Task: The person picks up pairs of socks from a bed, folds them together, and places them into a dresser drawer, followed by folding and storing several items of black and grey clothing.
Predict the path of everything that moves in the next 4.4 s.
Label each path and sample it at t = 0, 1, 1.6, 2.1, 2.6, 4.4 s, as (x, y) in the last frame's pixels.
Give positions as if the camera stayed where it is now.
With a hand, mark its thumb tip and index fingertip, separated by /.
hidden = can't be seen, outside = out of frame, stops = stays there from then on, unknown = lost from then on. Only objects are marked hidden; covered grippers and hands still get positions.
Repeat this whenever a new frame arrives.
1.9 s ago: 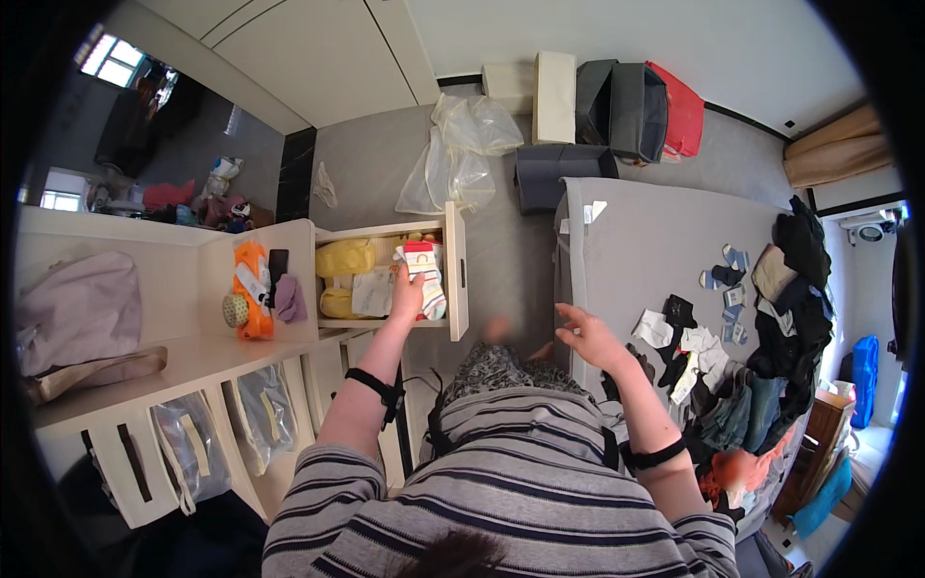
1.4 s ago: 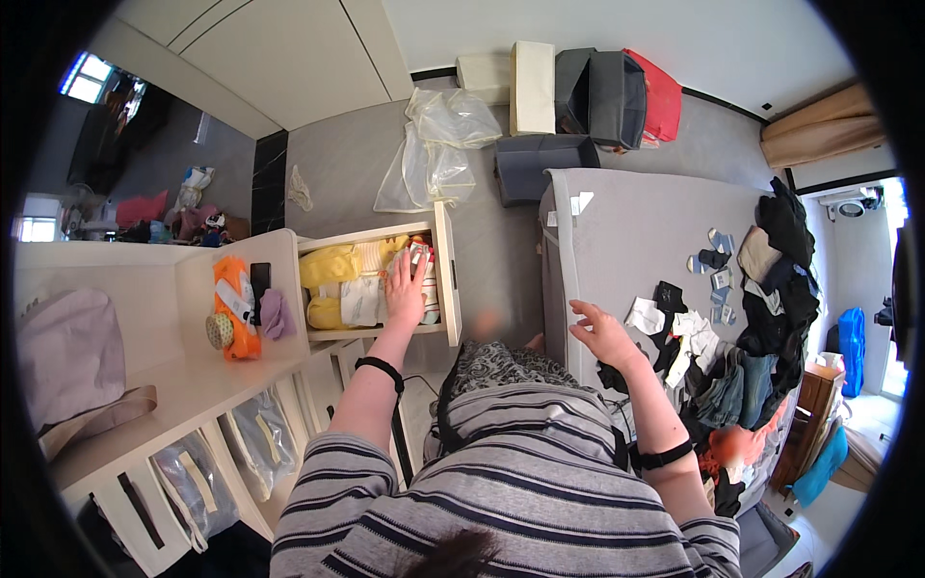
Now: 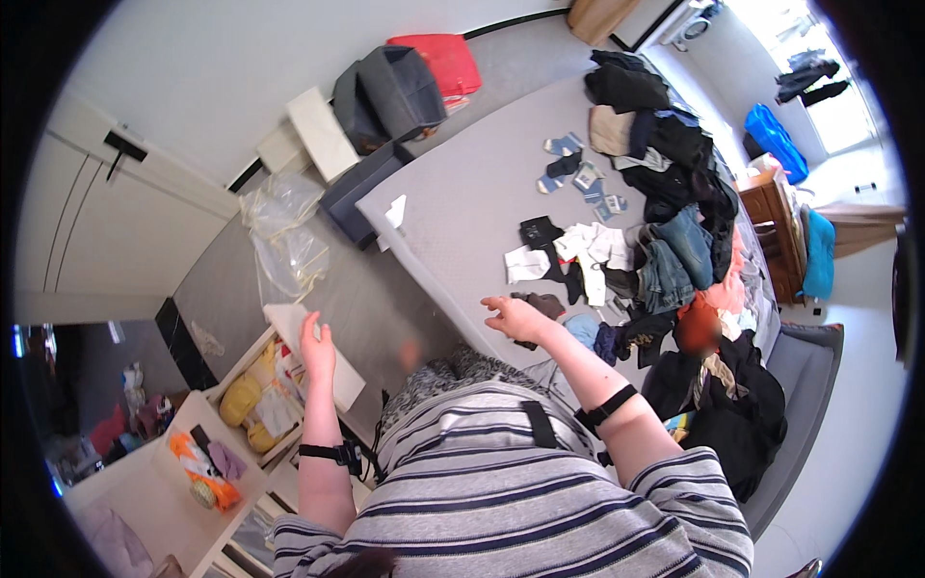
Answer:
blue and grey sock pair: (610, 207) (610, 207) (610, 207) (614, 222) (531, 234) (463, 276)
dark navy sock with emblem: (569, 160) (569, 160) (569, 160) (569, 160) (569, 160) (506, 240)
blue sock with white emblem: (551, 182) (551, 182) (551, 182) (551, 182) (551, 182) (496, 286)
left hand: (335, 327)/(327, 314) (444, 326)/(446, 321) (434, 340)/(436, 331) (427, 367)/(429, 359) (480, 316)/(483, 316) (437, 322)/(443, 322)
right hand: (498, 320)/(494, 300) (540, 318)/(543, 313) (573, 310)/(593, 289) (606, 297)/(618, 289) (507, 340)/(504, 323) (510, 275)/(509, 283)

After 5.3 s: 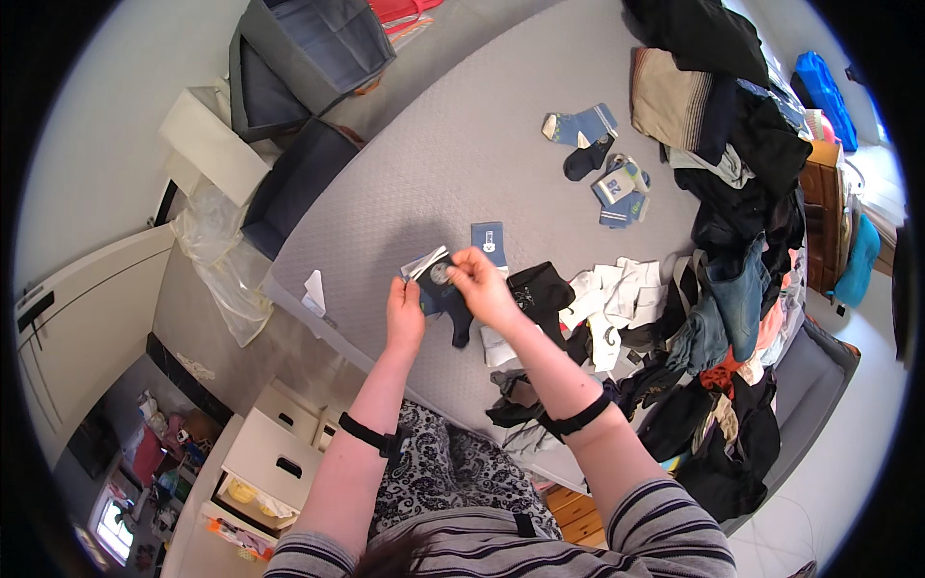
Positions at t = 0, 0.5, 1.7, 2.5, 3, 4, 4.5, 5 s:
blue sock with white emblem: (488, 244) (485, 247) (431, 281) (426, 258) (450, 262) (450, 320) (411, 298) (411, 304)
blue sock with striped cuff: (616, 212) (616, 212) (605, 206) (501, 283) (471, 305) (441, 280) hidden hidden
grey sock with number 28: (616, 182) (616, 182) (616, 182) (502, 253) (485, 254) (485, 254) (463, 258) (459, 258)
left hand: (421, 277)/(429, 275) (432, 278)/(431, 266) (435, 276)/(434, 265) (432, 269)/(430, 255) (449, 269)/(452, 253) (429, 277)/(441, 276) (416, 297)/(415, 284) (405, 294)/(409, 286)
right hand: (462, 264)/(466, 260) (488, 252)/(507, 240) (592, 208)/(615, 209) (519, 291)/(527, 265) (486, 310)/(491, 301) (473, 310)/(473, 294) (464, 270)/(469, 251) (472, 262)/(481, 260)

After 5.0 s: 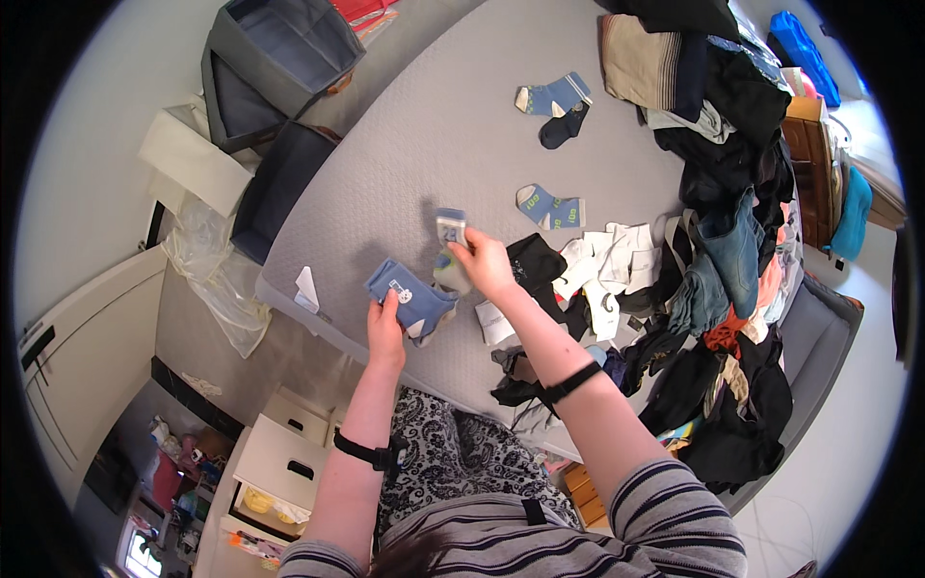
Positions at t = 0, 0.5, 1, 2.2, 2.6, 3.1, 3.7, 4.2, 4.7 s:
blue sock with white emblem: (409, 299) (410, 259) (425, 237) hidden hidden hidden hidden hidden hidden
grey sock with number 28: (452, 249) (450, 298) (454, 291) (311, 382) (313, 364) (286, 427) stops
left hand: (402, 290)/(406, 281) (423, 271)/(429, 263) (446, 255)/(449, 241) (332, 328)/(315, 323) (351, 315)/(321, 313) (321, 299)/(306, 287) (364, 275)/(362, 257) (416, 275)/(414, 258) (424, 277)/(420, 259)
right hand: (466, 251)/(474, 248) (462, 294)/(470, 288) (470, 270)/(470, 242) (455, 251)/(436, 230) (497, 243)/(481, 218) (513, 240)/(509, 217) (508, 258)/(509, 240) (508, 249)/(506, 239) (540, 207)/(554, 200)

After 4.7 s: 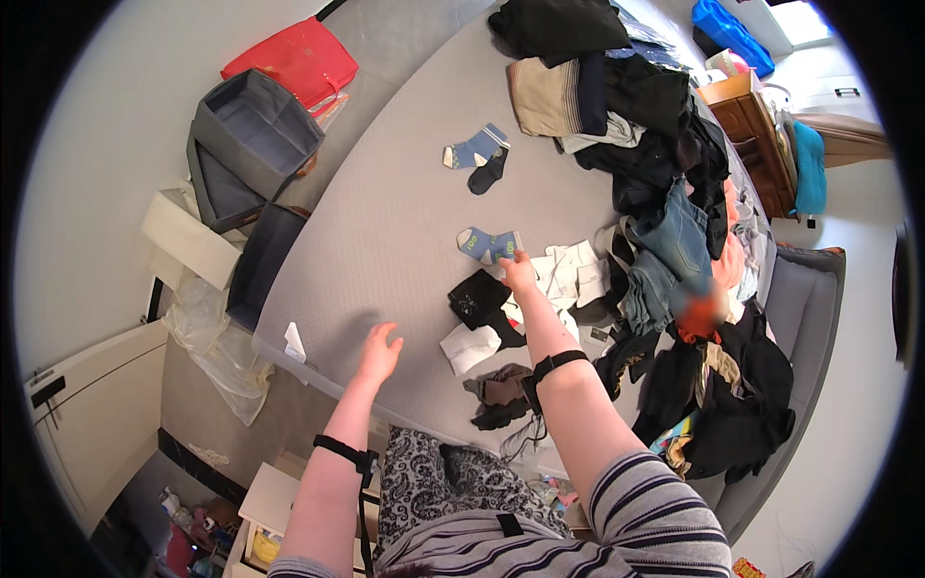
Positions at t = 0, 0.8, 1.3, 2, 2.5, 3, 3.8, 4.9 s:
blue sock with green print: (488, 246) (482, 197) (473, 198) (417, 330) (421, 395) (458, 499) (317, 513) (291, 431)
blue sock with white toe: (476, 147) (476, 147) (463, 168) (411, 340) (334, 325) (407, 386) hidden hidden
left hand: (409, 338)/(403, 322) (404, 380)/(398, 335) (412, 389)/(401, 340) (412, 329)/(411, 311) (337, 313)/(343, 313) (395, 337)/(405, 319) (349, 320)/(337, 306) (348, 378)/(321, 361)
right hand: (509, 255)/(521, 246) (533, 179)/(536, 175) (509, 180)/(522, 170) (425, 332)/(426, 316) (410, 348)/(403, 324) (415, 330)/(402, 304) (414, 333)/(384, 284) (488, 318)/(478, 292)

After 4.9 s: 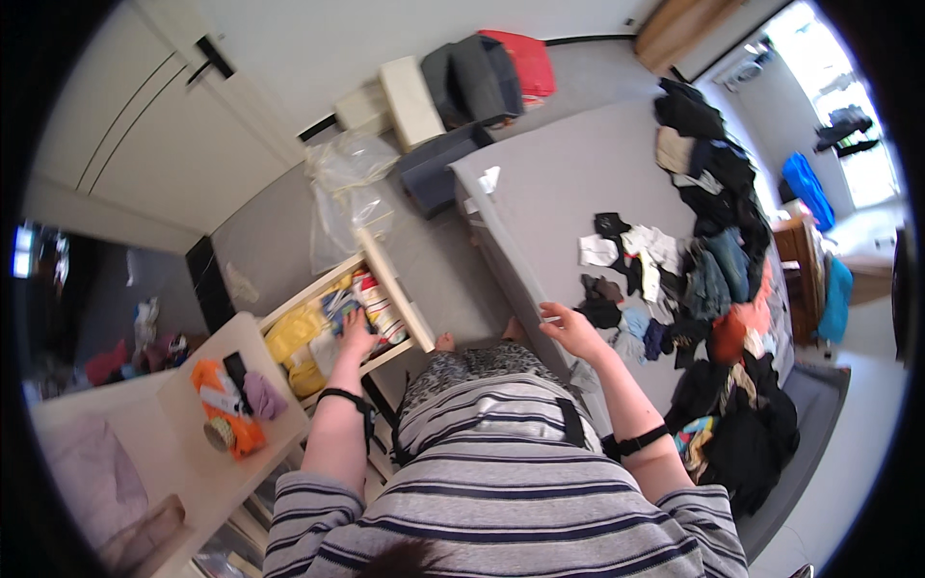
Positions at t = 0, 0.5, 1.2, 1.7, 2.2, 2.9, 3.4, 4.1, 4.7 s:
blue sock with green print: (344, 308) (326, 318) stops
cream wardrobe drawer: hidden hidden hidden (318, 442) (340, 420) (380, 399) (382, 399) (397, 429) (397, 429)
grey underwear: hidden hidden hidden hidden hidden (611, 350) (611, 350) (611, 350) (576, 352)
left hand: (384, 334)/(368, 306) (420, 302)/(421, 282) (417, 320)/(412, 305) (383, 408)/(365, 409) (370, 430)/(345, 436) (412, 389)/(388, 392) (407, 391)/(391, 387) (383, 429)/(367, 418) (441, 439)/(439, 427)
right hand: (552, 325)/(552, 303) (537, 357)/(544, 340) (557, 356)/(560, 342) (520, 297)/(512, 283) (548, 293)/(541, 280) (560, 340)/(555, 323) (539, 353)/(536, 338) (543, 371)/(550, 359) (551, 354)/(562, 333)

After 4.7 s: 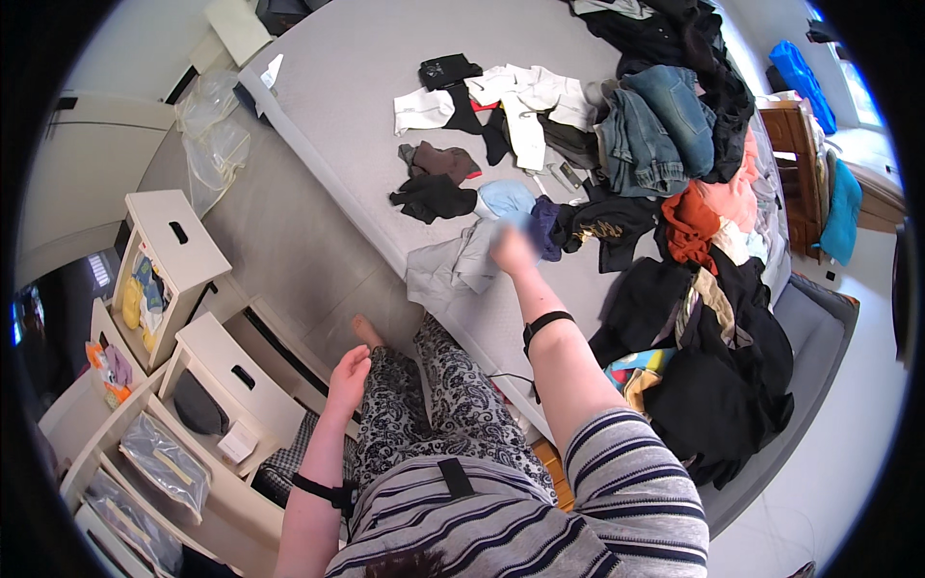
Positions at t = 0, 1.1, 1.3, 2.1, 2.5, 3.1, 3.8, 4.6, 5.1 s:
grey underwear: (486, 249) (261, 480) (272, 414) (221, 376) stops
grey underwear: (437, 273) (437, 273) (437, 273) (437, 273) (437, 273) (464, 259) (484, 255) (355, 336) (285, 306)
left hand: (376, 360)/(375, 347) (368, 304)/(367, 288) (326, 319)/(328, 306) (302, 286)/(287, 284) (348, 304)/(337, 289) (368, 365)/(365, 352) (383, 365)/(380, 351) (366, 311)/(358, 288) (284, 299)/(274, 290)
right hand: (502, 247)/(511, 222) (392, 296)/(386, 272) (400, 302)/(390, 277) (477, 277)/(473, 261) (477, 263)/(478, 254) (486, 242)/(499, 243) (503, 250)/(525, 226) (375, 294)/(375, 270) (455, 255)/(458, 235)

